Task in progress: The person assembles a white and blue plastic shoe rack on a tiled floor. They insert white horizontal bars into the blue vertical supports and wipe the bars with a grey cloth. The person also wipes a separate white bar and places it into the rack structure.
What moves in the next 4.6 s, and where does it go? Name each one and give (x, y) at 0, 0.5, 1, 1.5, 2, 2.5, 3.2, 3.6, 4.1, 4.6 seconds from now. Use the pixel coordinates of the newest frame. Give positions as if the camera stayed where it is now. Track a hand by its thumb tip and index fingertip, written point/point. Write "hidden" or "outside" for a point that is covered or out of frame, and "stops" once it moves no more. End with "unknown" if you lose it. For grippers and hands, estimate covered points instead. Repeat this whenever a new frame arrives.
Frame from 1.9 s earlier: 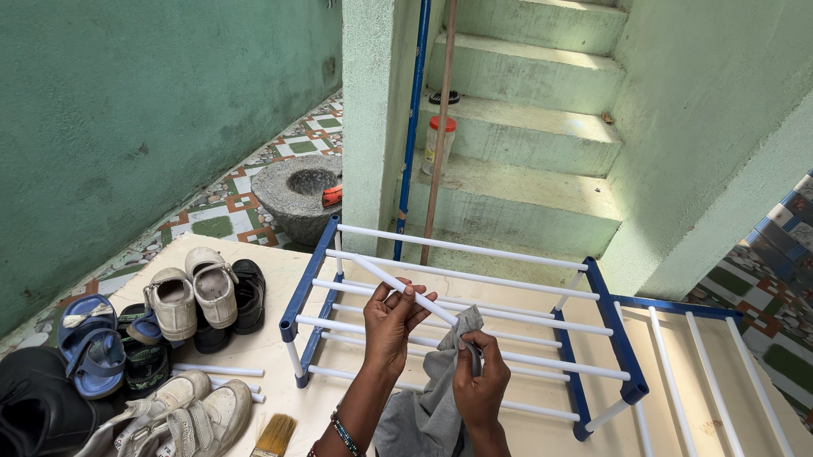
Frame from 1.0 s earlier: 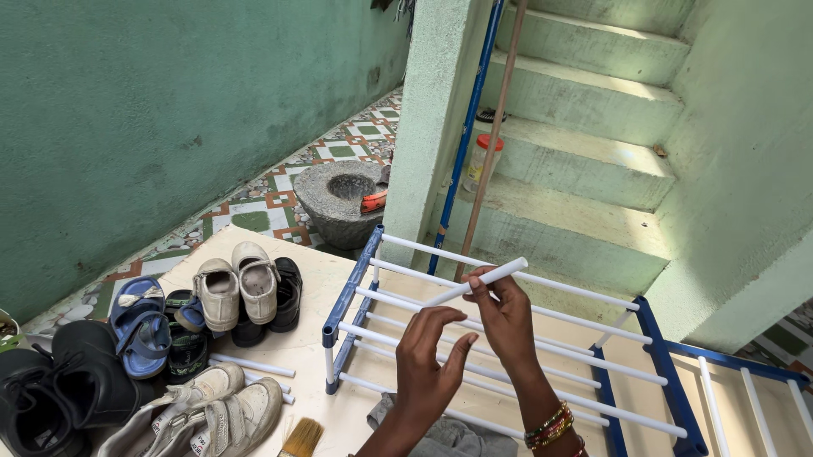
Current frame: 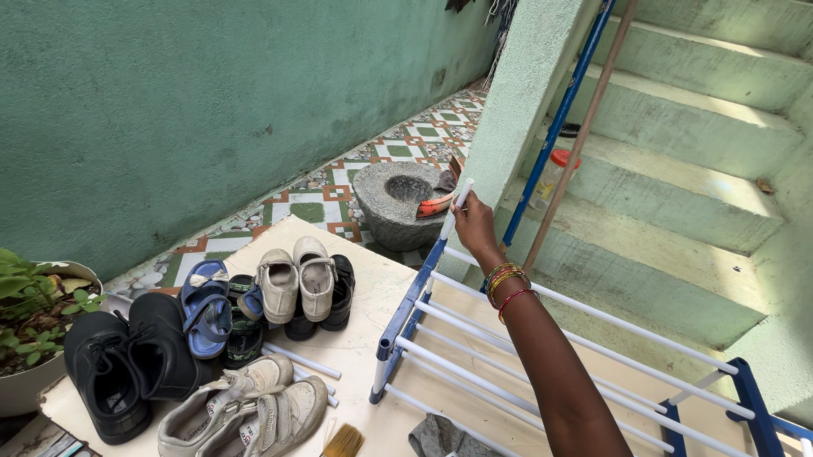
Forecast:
right hand: (453, 206)/(459, 201) (450, 204)/(455, 199) (451, 201)/(455, 197) (452, 199)/(456, 197) (451, 202)/(456, 197) (451, 191)/(453, 189) (452, 195)/(455, 195) (448, 196)/(456, 199) (458, 267)/(468, 249) (348, 378)/(336, 363)

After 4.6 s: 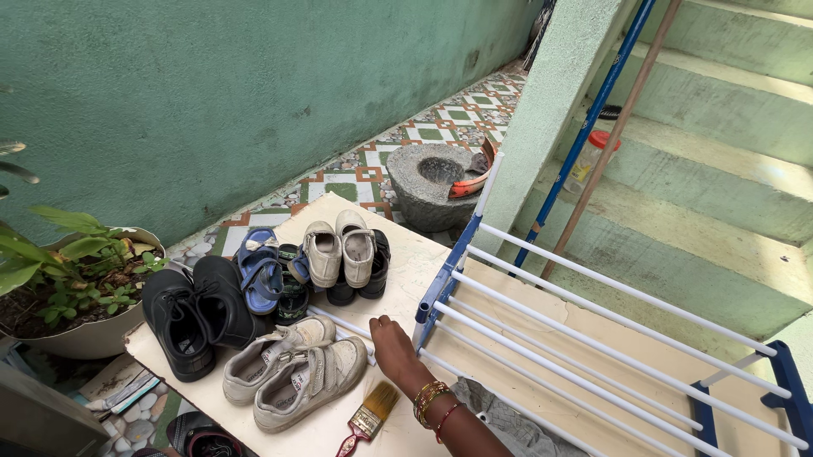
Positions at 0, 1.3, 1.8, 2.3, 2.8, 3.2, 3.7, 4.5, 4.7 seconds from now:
short white plastic rod: (342, 324) (478, 332) (540, 358) (559, 383) (549, 387) (559, 385) (554, 403) (549, 387) (546, 402)
grey cloth: (511, 424) (511, 424) outside (581, 418) (568, 427) (556, 427) (570, 434) (551, 424) (555, 417)
left hand: (468, 383)/(471, 375) (506, 347)/(517, 340) (547, 386)/(551, 387) (547, 403)/(546, 409) (549, 404)/(545, 392) (552, 410)/(543, 413) (550, 406)/(544, 416) (550, 400)/(546, 403) (540, 398)/(537, 404)
right hand: (386, 344)/(375, 331) (534, 417)/(541, 402) (585, 443)/(584, 451) (591, 384)/(591, 377) (594, 388)/(596, 384) (576, 402)/(578, 396) (598, 403)/(596, 396) (583, 402)/(577, 392) (587, 396)/(584, 388)

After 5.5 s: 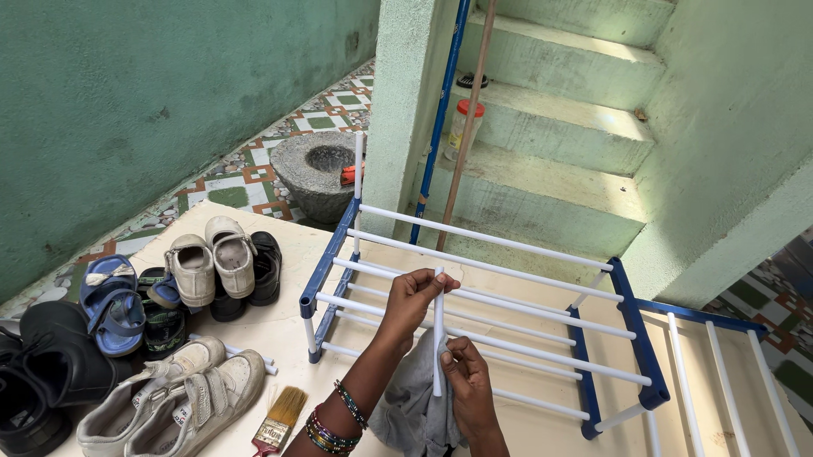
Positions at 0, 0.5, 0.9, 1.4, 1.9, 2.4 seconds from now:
short white plastic rod: (438, 333) (447, 314) (443, 305) (410, 287) (451, 317) (407, 294)
grey cloth: (414, 400) (419, 404) (415, 403) (419, 401) (437, 404) (424, 403)
left hand: (446, 276)/(454, 285) (448, 291)/(457, 289) (449, 293)/(457, 289) (413, 268)/(418, 267) (456, 308)/(469, 307) (394, 277)/(409, 274)
right hand: (444, 354)/(445, 357) (460, 360)/(453, 347) (458, 357)/(454, 342) (451, 357)/(449, 351) (455, 333)/(458, 325) (447, 367)/(450, 362)

